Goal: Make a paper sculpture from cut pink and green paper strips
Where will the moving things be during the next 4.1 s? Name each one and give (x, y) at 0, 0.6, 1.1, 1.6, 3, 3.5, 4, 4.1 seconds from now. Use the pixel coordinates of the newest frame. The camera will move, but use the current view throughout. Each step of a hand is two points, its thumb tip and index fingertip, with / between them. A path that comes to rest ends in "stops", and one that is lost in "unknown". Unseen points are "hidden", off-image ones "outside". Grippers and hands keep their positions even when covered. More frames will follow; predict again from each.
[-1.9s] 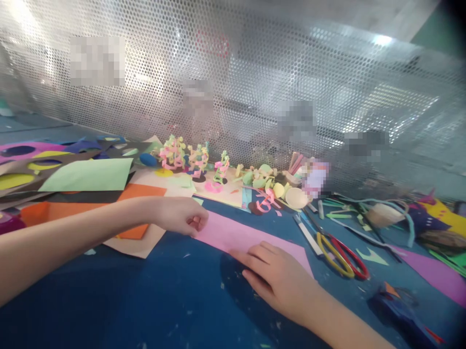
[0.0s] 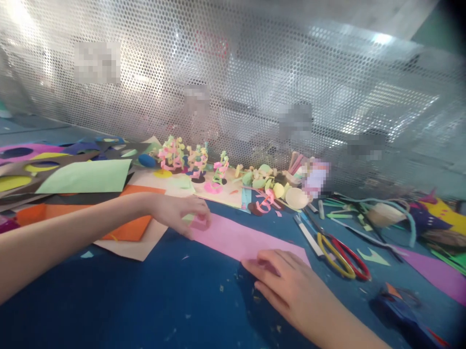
pink paper sheet: (245, 243) (249, 244) (248, 245) (237, 237) (238, 241) (279, 221) (273, 245) (270, 245)
left hand: (192, 239)/(206, 230) (191, 236)/(205, 229) (188, 234)/(204, 232) (186, 234)/(202, 232) (208, 237)/(220, 235) (201, 155)/(225, 179) (241, 201)/(260, 223) (241, 201)/(259, 222)
right hand: (260, 283)/(243, 264) (307, 300)/(285, 275) (332, 295)/(319, 285) (227, 256)/(242, 251) (248, 255)/(243, 245) (292, 205)/(294, 211) (289, 196)/(266, 197) (286, 198)/(266, 198)

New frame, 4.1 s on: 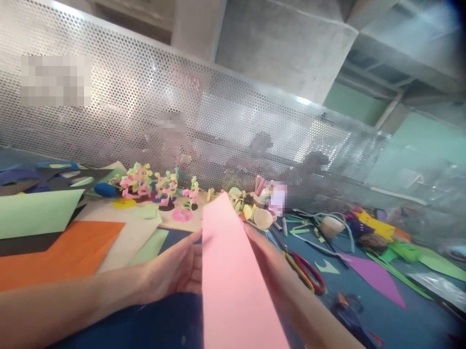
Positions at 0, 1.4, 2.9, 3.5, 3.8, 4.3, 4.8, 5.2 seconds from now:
pink paper sheet: (233, 276) (206, 301) (205, 306) (208, 289) (209, 287) (205, 280) (210, 277) (207, 273)
left hand: (206, 232)/(225, 251) (203, 245)/(207, 254) (203, 254)/(195, 273) (199, 248)/(199, 269) (200, 248)/(196, 269) (193, 239)/(195, 259) (200, 252)/(204, 260) (193, 241)/(197, 248)
right hand: (243, 227)/(229, 227) (226, 248)/(227, 262) (227, 248)/(228, 262) (223, 250)/(223, 263) (223, 252)/(228, 269) (221, 258)/(230, 276) (222, 257)/(226, 272) (219, 259)/(227, 274)

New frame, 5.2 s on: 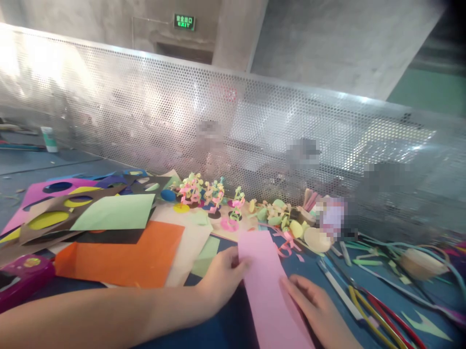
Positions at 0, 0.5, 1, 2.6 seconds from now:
pink paper sheet: (271, 294) (273, 294) (274, 288) (261, 238)
left hand: (255, 256)/(255, 263) (257, 258)/(261, 266) (262, 253)/(263, 254) (261, 240)/(262, 240)
right hand: (281, 280)/(290, 299) (285, 278)/(287, 294) (292, 272)/(290, 285) (371, 304)/(382, 315)

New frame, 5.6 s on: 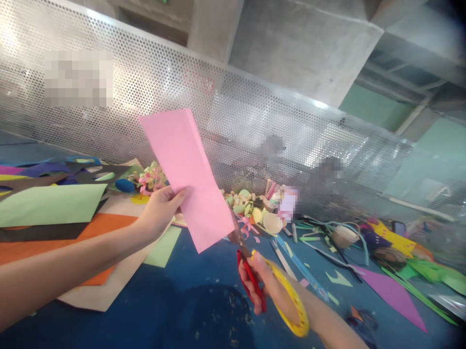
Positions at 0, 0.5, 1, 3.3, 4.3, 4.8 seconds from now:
pink paper sheet: (189, 179) (188, 178) (190, 179) (203, 202) (209, 217) (209, 217)
left hand: (192, 190)/(195, 190) (192, 188)/(195, 189) (193, 189)/(196, 188) (204, 205)/(205, 195) (210, 218)/(212, 208) (210, 219)/(213, 209)

